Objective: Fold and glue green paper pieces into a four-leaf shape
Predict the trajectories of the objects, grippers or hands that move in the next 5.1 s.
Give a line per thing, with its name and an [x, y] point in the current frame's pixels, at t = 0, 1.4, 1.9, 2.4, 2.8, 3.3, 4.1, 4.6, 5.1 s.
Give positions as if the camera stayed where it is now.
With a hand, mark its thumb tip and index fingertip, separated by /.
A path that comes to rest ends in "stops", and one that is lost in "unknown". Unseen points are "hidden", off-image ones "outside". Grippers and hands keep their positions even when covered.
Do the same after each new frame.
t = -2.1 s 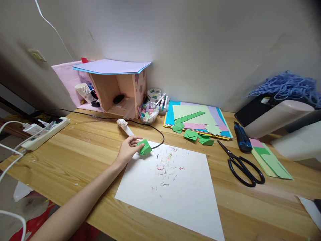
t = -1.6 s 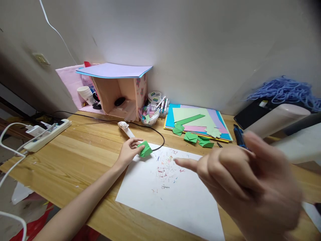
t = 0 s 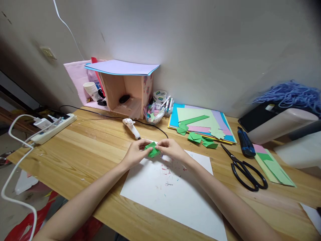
folded green paper piece: [152, 149] [132, 150] [114, 134] [123, 140] [124, 141] [123, 141] stops
white hot glue gun: [131, 126] [131, 126] [137, 123] [142, 134] stops
left hand: [154, 148]/[155, 145] [137, 141]/[138, 142] [114, 128]/[114, 128] [123, 135]/[123, 136] [123, 135]/[124, 137] [124, 135]/[124, 137] [124, 135]/[124, 137] [122, 134]/[122, 135] [121, 133]/[121, 134]
right hand: [155, 147]/[155, 150] [149, 135]/[147, 135] [133, 132]/[132, 130] [140, 142]/[138, 141] stops

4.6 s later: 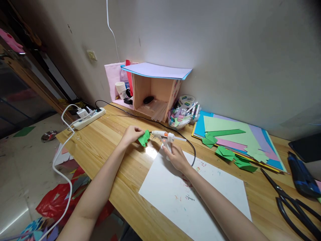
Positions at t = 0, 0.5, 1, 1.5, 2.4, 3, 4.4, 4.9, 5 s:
folded green paper piece: [144, 139] [144, 138] [143, 128] [159, 138] [176, 145] stops
white hot glue gun: [166, 138] [166, 138] [165, 130] [152, 126] [156, 129] stops
left hand: [145, 133]/[144, 134] [145, 132]/[144, 133] [143, 122]/[142, 123] [157, 131]/[156, 131] [170, 144]/[169, 140] [172, 142]/[166, 142] [173, 146]/[169, 148] [174, 149]/[171, 150] [174, 149]/[171, 151]
right hand: [163, 146]/[160, 142] [164, 146]/[160, 141] [161, 138]/[160, 137] [166, 144]/[164, 142] [180, 150]/[175, 155] [179, 151]/[176, 158] [175, 153]/[173, 157] [177, 151]/[176, 157] [176, 152]/[176, 157]

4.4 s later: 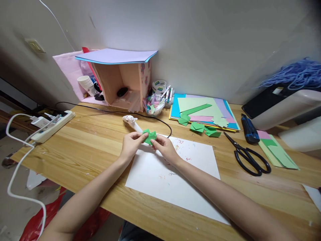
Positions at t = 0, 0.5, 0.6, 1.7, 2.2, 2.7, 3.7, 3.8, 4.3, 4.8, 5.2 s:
folded green paper piece: [149, 137] [151, 135] [151, 135] [154, 136] [153, 137] [156, 135] [156, 134] [156, 134] [155, 135] [158, 132] [159, 132]
left hand: [149, 134]/[147, 137] [150, 137]/[150, 139] [151, 137]/[150, 139] [154, 142]/[153, 140] [153, 142]/[152, 140] [154, 141]/[152, 139] [154, 142]/[153, 139] [153, 142]/[152, 139] [154, 141]/[153, 143] [153, 139]/[154, 139] [154, 141]/[153, 140]
right hand: [152, 141]/[152, 144] [154, 138]/[154, 143] [153, 139]/[155, 144] [155, 137]/[157, 140] [156, 135]/[157, 140] [157, 134]/[158, 137] [158, 134]/[158, 136] [158, 134]/[158, 136] [157, 135]/[157, 138] [161, 132]/[162, 136] [161, 132]/[162, 136]

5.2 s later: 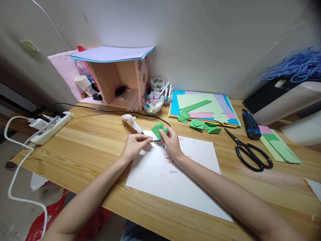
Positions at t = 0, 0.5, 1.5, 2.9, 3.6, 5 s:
folded green paper piece: [158, 131] [158, 130] [153, 134] [175, 122] stops
white hot glue gun: [130, 121] [130, 121] [130, 121] [130, 121] [130, 121] [148, 125]
folded green paper piece: [198, 124] [198, 124] [198, 124] [197, 123] [155, 135] [129, 130]
left hand: [153, 139]/[152, 138] [152, 137]/[153, 139] [153, 137]/[151, 140] [158, 141]/[157, 145] [149, 137]/[150, 130] [127, 126]/[128, 127]
right hand: [160, 130]/[162, 134] [161, 130]/[161, 134] [158, 132]/[157, 138] [198, 128]/[197, 121] [162, 133]/[152, 136] [148, 131]/[151, 138]

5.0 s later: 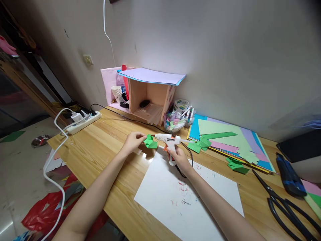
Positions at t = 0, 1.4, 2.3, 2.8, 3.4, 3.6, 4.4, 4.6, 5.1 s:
white hot glue gun: [170, 142] [169, 143] [169, 143] [170, 143] [148, 130] [151, 133] stops
folded green paper piece: [150, 142] [151, 145] [151, 144] [151, 144] [155, 146] [166, 152] [172, 154] [170, 155] [169, 157]
left hand: [148, 137]/[148, 138] [149, 139]/[149, 140] [149, 139]/[148, 140] [149, 138]/[148, 139] [152, 137]/[154, 138] [163, 144]/[163, 145] [167, 149]/[167, 149] [168, 150]/[164, 148] [169, 154]/[165, 147]
right hand: [168, 147]/[168, 155] [167, 150]/[165, 154] [167, 149]/[165, 153] [167, 149]/[166, 152] [149, 140]/[150, 140] [157, 150]/[158, 147] [171, 161]/[170, 164] [170, 164]/[168, 166] [167, 168]/[166, 167]

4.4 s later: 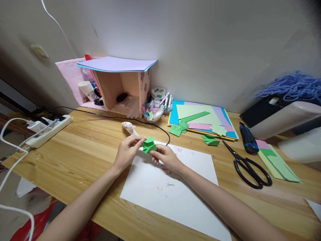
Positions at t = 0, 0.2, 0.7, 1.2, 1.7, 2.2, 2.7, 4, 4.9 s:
white hot glue gun: [129, 129] [129, 129] [129, 129] [129, 129] [129, 129] [129, 129] [129, 129] [145, 128] [142, 134]
folded green paper piece: [149, 145] [148, 147] [147, 149] [148, 152] [148, 155] [149, 157] [149, 148] [113, 130] [121, 137]
left hand: [144, 141]/[146, 142] [146, 142]/[143, 141] [148, 146]/[145, 140] [149, 149]/[147, 143] [149, 151]/[149, 144] [150, 150]/[149, 151] [146, 145]/[145, 141] [107, 130]/[107, 132] [115, 135]/[114, 137]
right hand: [151, 152]/[151, 155] [150, 155]/[150, 158] [148, 160]/[147, 159] [152, 151]/[153, 153] [153, 149]/[154, 150] [154, 148]/[154, 151] [155, 148]/[156, 144] [142, 133]/[142, 137] [140, 141]/[139, 145]

